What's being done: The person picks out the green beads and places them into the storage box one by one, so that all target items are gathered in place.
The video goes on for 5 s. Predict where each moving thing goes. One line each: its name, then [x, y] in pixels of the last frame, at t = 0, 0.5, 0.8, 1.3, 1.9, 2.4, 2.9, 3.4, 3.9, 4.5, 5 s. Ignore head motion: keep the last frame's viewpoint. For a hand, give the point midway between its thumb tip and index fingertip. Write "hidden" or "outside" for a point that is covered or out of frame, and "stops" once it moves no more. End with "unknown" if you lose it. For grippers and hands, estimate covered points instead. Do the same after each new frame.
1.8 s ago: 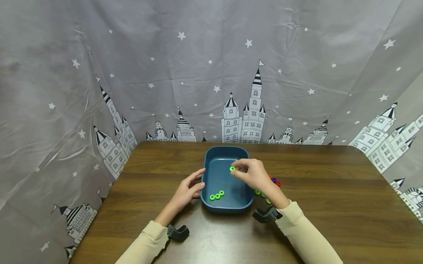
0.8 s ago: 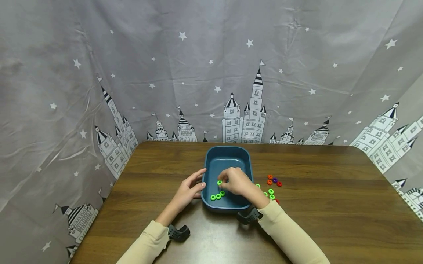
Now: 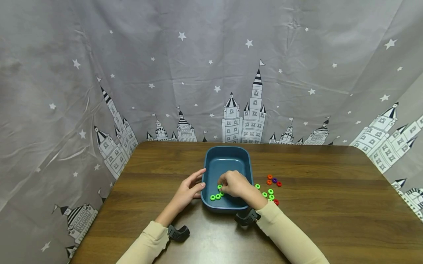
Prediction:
right hand: [211, 188] [210, 190] [210, 190] [209, 187] [218, 176] [242, 172] [259, 179] [263, 187] [263, 191] stops

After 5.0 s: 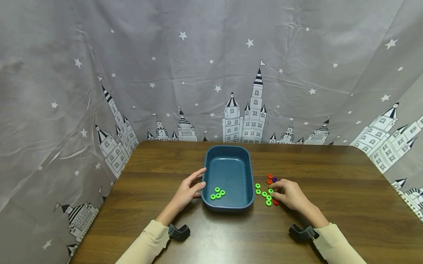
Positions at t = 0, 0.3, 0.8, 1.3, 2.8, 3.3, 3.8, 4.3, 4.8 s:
green ring bead: [271, 191] [271, 190] [271, 190] [270, 186] [229, 173] [220, 178] [219, 182] [221, 186] [221, 188]
right hand: [262, 191] [262, 191] [261, 191] [261, 186] [220, 173] [211, 178] [211, 182] [213, 186] [213, 188]

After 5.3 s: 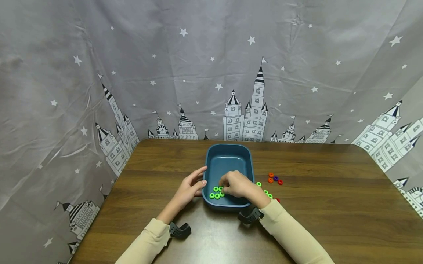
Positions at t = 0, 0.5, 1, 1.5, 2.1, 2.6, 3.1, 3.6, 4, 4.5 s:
green ring bead: [270, 196] [270, 196] [270, 196] [270, 196] [270, 196] [270, 196] [269, 196] [270, 195] [271, 194] [270, 187]
right hand: [213, 189] [212, 190] [216, 180] [238, 171] [256, 185] [263, 194] [262, 196] [262, 196] [263, 194] [261, 187]

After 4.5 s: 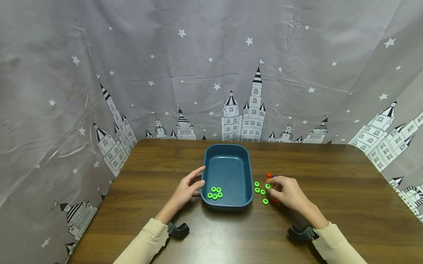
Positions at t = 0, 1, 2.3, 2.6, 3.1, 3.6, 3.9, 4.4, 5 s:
green ring bead: [268, 186] [234, 176] [222, 187] [223, 188] stops
right hand: [259, 187] [226, 177] [214, 186] [215, 188] [216, 192] [216, 192] [216, 192] [216, 190] [224, 175]

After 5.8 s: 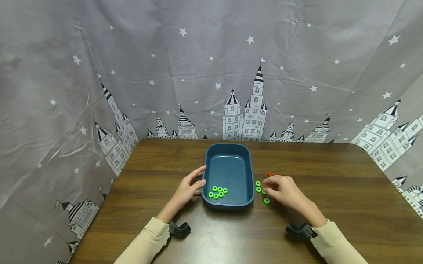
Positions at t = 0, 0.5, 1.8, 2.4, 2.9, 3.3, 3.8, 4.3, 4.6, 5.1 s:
green ring bead: [266, 200] [266, 201] [266, 200] [267, 189] [256, 178] [238, 177] [225, 177] [222, 178] [222, 180] [225, 183]
right hand: [256, 187] [259, 199] [257, 201] [258, 189] [246, 178] [229, 177] [215, 178] [212, 179] [213, 180] [216, 184]

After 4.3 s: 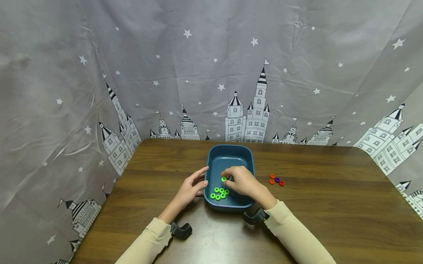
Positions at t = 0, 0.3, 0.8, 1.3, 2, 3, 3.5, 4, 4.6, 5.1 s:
green ring bead: [224, 179] [225, 182] [227, 184] stops
right hand: [214, 179] [215, 181] [218, 185] [218, 186] [217, 187] [234, 169] [254, 179] [257, 191] [257, 193] [257, 194]

